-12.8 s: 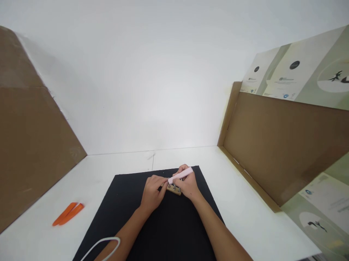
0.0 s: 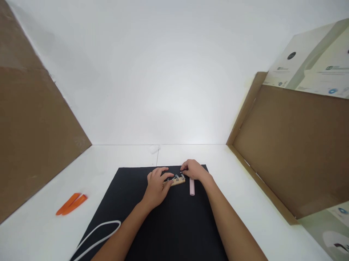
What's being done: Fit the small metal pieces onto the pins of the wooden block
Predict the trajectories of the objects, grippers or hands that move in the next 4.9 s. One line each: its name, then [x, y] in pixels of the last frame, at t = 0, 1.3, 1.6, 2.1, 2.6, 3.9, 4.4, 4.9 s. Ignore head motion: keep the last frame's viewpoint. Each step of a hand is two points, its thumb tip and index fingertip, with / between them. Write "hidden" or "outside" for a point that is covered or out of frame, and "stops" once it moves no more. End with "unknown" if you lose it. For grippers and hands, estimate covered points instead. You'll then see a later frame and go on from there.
pink electric screwdriver: [192, 184] [192, 184] [192, 176] [190, 164] [193, 164] [194, 171] stops
left hand: [169, 180]/[174, 176] [163, 184]/[167, 175] [163, 184]/[166, 182] [167, 182]/[167, 182] [164, 185]/[166, 180] outside outside outside
right hand: [185, 172]/[181, 171] [188, 181]/[193, 169] [190, 174]/[188, 168] [190, 159]/[189, 153] [196, 159]/[197, 156] [190, 182]/[188, 170] [184, 189]/[185, 173] [184, 189]/[185, 175]

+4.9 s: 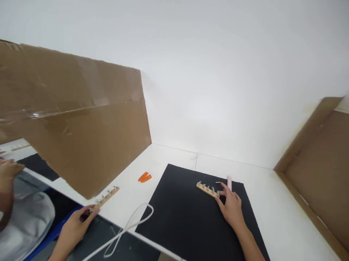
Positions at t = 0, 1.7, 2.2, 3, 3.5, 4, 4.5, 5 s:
wooden block with metal pins: [106, 199] hidden [193, 189] [192, 189] [200, 191] [208, 191] [209, 192] [210, 194]

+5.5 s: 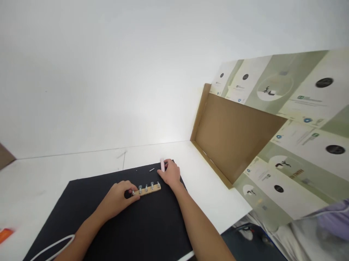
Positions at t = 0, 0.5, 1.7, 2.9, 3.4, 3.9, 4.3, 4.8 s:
pink electric screwdriver: [162, 166] [166, 161] [171, 160] [177, 171] stops
left hand: [139, 194]/[137, 194] [139, 194]/[138, 193] [138, 194]/[136, 191] [136, 192]/[134, 195] [136, 191]/[135, 194] [136, 192]/[135, 195] [135, 185]/[134, 188] [135, 185]/[134, 187]
right hand: [160, 170]/[165, 162] [166, 163]/[168, 157] [169, 161]/[169, 161] [154, 171]/[153, 170] [157, 170]/[154, 170] [158, 168]/[158, 170] [160, 168]/[159, 169] [158, 171]/[158, 173]

